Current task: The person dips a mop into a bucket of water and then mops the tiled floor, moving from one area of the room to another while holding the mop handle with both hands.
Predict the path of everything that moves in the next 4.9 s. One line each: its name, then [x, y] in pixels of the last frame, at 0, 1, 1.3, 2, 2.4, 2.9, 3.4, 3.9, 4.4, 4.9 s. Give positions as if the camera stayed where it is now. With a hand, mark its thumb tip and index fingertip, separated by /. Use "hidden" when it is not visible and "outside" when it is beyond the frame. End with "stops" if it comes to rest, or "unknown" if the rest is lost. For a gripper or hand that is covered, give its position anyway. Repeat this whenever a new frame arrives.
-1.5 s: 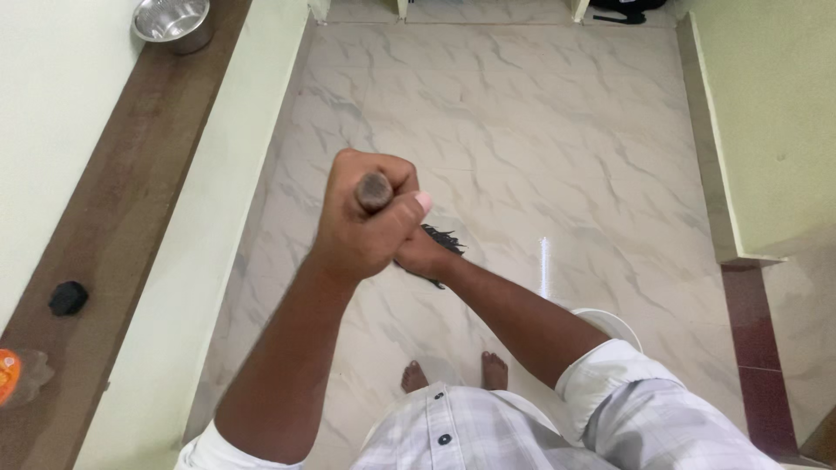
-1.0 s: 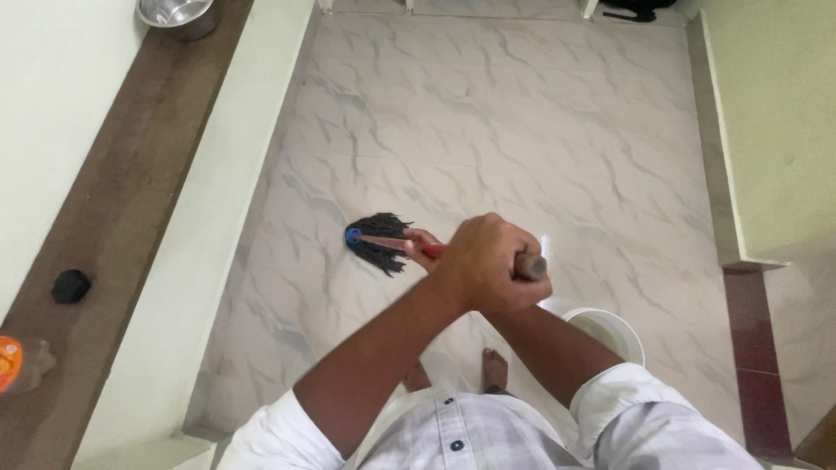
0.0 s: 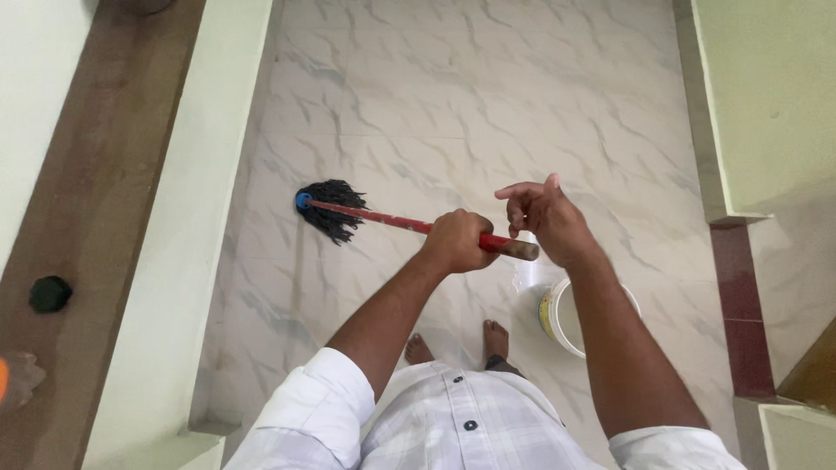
red-handled string mop: [405, 223] [328, 218] [332, 218] [364, 228] [329, 229] [364, 226] [491, 222] [567, 218] [560, 265] [477, 192]
left hand: [498, 250]/[478, 250] [401, 256]/[392, 250] [391, 251]/[389, 236] [411, 254]/[407, 221] [373, 255]/[363, 230] [424, 247]/[409, 224] [504, 222]/[479, 223] [570, 211]/[539, 217] [585, 240]/[574, 238] [513, 181]/[506, 220]
right hand: [552, 174]/[499, 196] [409, 269]/[406, 251] [420, 266]/[413, 246] [495, 263]/[481, 239] [432, 280]/[418, 255] [491, 265]/[478, 240] [615, 212]/[614, 197] [802, 117]/[756, 114] [524, 186]/[550, 158] [538, 253]/[545, 229]

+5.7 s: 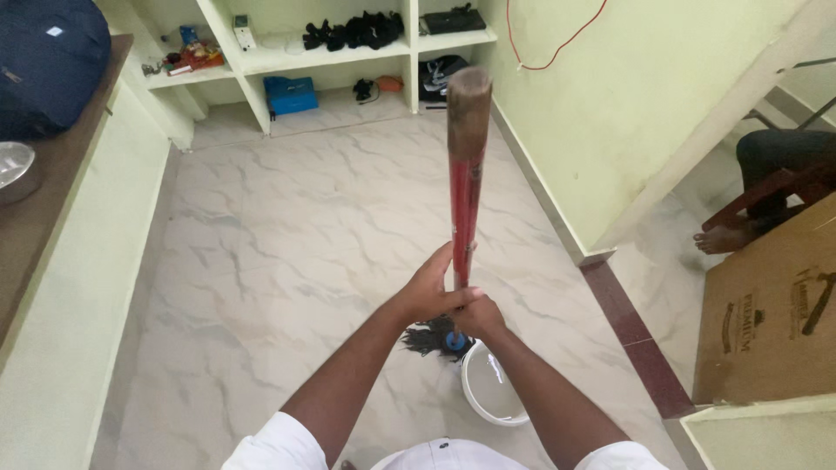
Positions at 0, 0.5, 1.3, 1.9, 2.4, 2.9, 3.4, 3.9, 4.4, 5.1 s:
red-handled string mop: [462, 255] [465, 218] [530, 217] [611, 287] [665, 309] [694, 266] [651, 260] [580, 285] [548, 300] [532, 299]
left hand: [477, 290]/[471, 246] [456, 266]/[463, 239] [524, 249]/[528, 246] [659, 233]/[654, 226] [757, 219]/[736, 210] [736, 212]/[729, 206] [649, 268]/[651, 261] [585, 286]/[586, 278] [553, 307]/[550, 299] [529, 324]/[528, 314]
right hand: [447, 304]/[454, 303] [443, 256]/[455, 248] [527, 198]/[533, 188] [693, 160]/[706, 123] [835, 108]/outside [816, 121]/[818, 91] [680, 211]/[687, 202] [589, 249]/[599, 239] [549, 274]/[558, 271] [524, 321]/[523, 304]

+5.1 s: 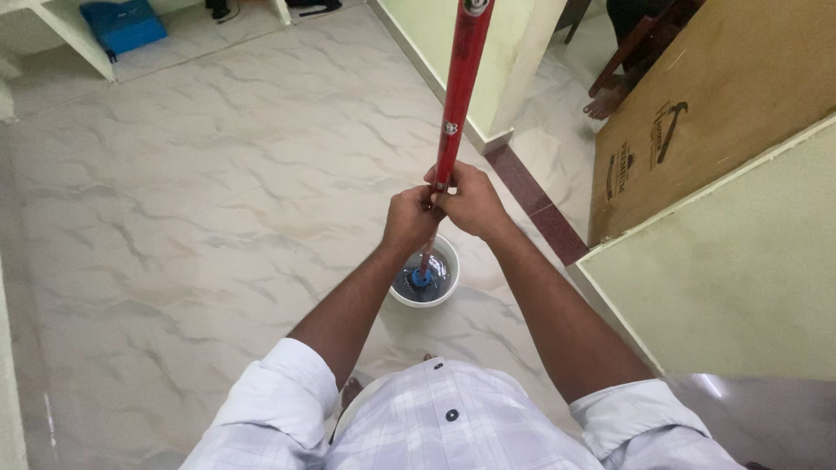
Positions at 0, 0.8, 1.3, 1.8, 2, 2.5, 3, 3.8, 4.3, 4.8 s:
red-handled string mop: [441, 176] [435, 174] [433, 157] [430, 152] [429, 144] [428, 142] [408, 153] [442, 164] [447, 175] [451, 185]
left hand: [444, 205]/[443, 196] [440, 211]/[436, 203] [441, 190]/[440, 175] [432, 184]/[436, 176] [438, 174]/[444, 155] [439, 161]/[440, 147] [438, 145]/[450, 151] [468, 172]/[473, 159] [466, 186]/[470, 179] [482, 182]/[478, 190]
right hand: [436, 197]/[431, 180] [431, 201]/[427, 188] [427, 181]/[423, 166] [415, 168]/[418, 149] [421, 157]/[422, 134] [420, 144]/[423, 120] [390, 106]/[411, 86] [419, 113]/[436, 139] [419, 149]/[449, 159] [451, 102]/[458, 133]

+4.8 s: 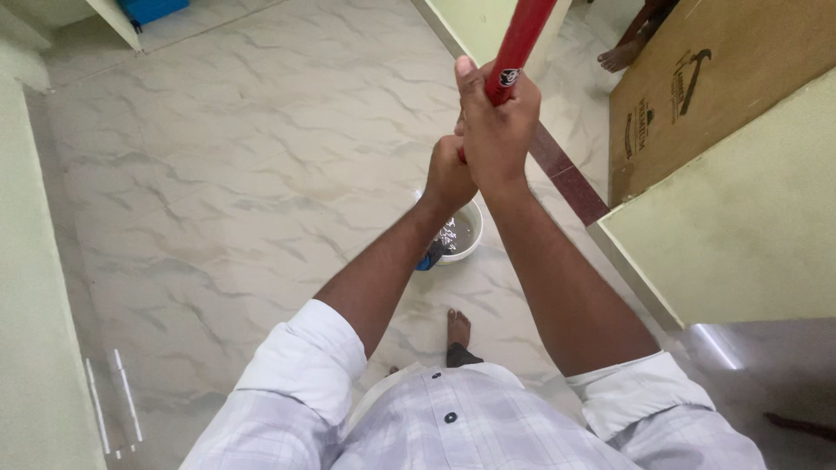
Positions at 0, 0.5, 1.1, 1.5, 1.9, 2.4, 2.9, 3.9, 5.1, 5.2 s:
red-handled string mop: [465, 154] [495, 145] [509, 161] [522, 153] [500, 159] [496, 167] [479, 166] [468, 156] [473, 164] [470, 166]
left hand: [497, 149]/[493, 158] [522, 153]/[523, 156] [512, 190]/[531, 172] [542, 172]/[532, 175] [530, 165]/[521, 171] [526, 183]/[511, 179] [509, 163]/[506, 178] [481, 185]/[483, 191] [479, 205]/[479, 206] [478, 204]/[479, 201]
right hand: [466, 62]/[473, 97] [524, 33]/[525, 85] [509, 81]/[524, 124] [527, 41]/[543, 96] [491, 63]/[506, 106] [468, 112]/[503, 129] [466, 54]/[485, 115] [450, 114]/[460, 144] [443, 150]/[458, 173] [440, 155]/[455, 178]

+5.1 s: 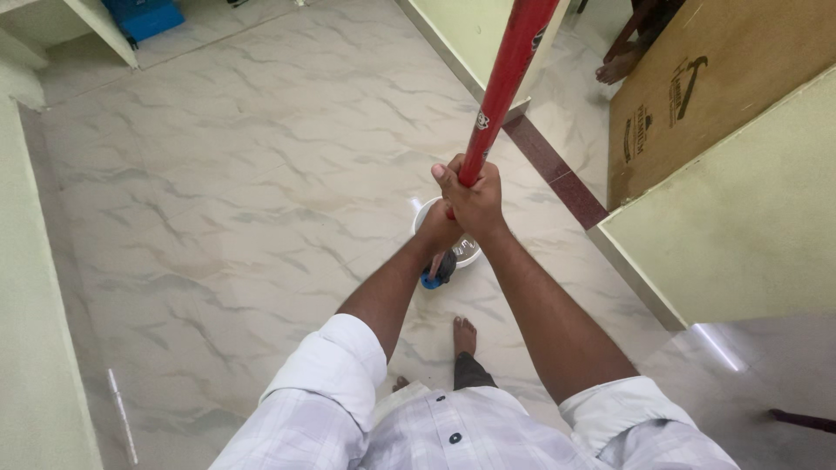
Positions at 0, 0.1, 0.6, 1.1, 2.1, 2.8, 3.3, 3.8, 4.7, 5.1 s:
red-handled string mop: [468, 176] [465, 178] [453, 177] [459, 187] [423, 154] [456, 154] [411, 162] [314, 215] [168, 229] [115, 228]
left hand: [475, 216]/[475, 216] [474, 214]/[475, 211] [467, 210]/[466, 194] [462, 220]/[461, 211] [432, 181]/[433, 170] [454, 176]/[451, 178] [401, 188]/[398, 194] [330, 216]/[327, 219] [214, 222]/[194, 222] [196, 195]/[185, 203]
right hand: [438, 165]/[453, 188] [434, 170]/[450, 192] [425, 170]/[439, 192] [430, 176]/[440, 198] [390, 150]/[405, 150] [419, 155]/[430, 167] [373, 161]/[385, 174] [303, 197]/[308, 209] [176, 214]/[186, 209] [145, 206]/[160, 204]

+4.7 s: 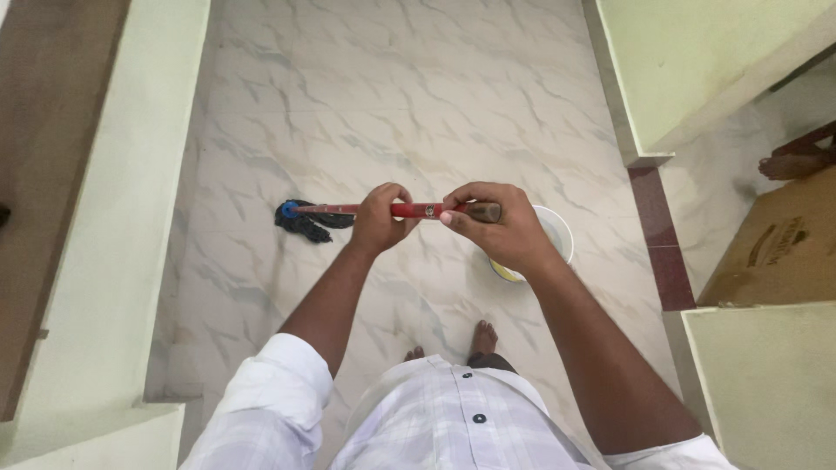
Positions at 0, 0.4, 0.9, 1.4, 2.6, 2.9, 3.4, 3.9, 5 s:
red-handled string mop: [398, 210] [373, 200] [367, 201] [342, 212] [268, 246] [254, 250] [232, 254] [237, 290] [187, 387]
left hand: [420, 211]/[405, 204] [443, 193]/[431, 197] [440, 197]/[420, 204] [413, 212]/[392, 222] [339, 259]/[323, 260] [332, 269]/[318, 267] [318, 254]/[307, 257] [328, 260]/[318, 263] [258, 348]/[245, 347]
right hand: [442, 216]/[446, 212] [425, 201]/[429, 199] [420, 218]/[414, 206] [401, 236]/[389, 226] [327, 279]/[314, 267] [314, 292]/[299, 274] [300, 272]/[290, 258] [317, 262]/[307, 261] [284, 318]/[279, 318]

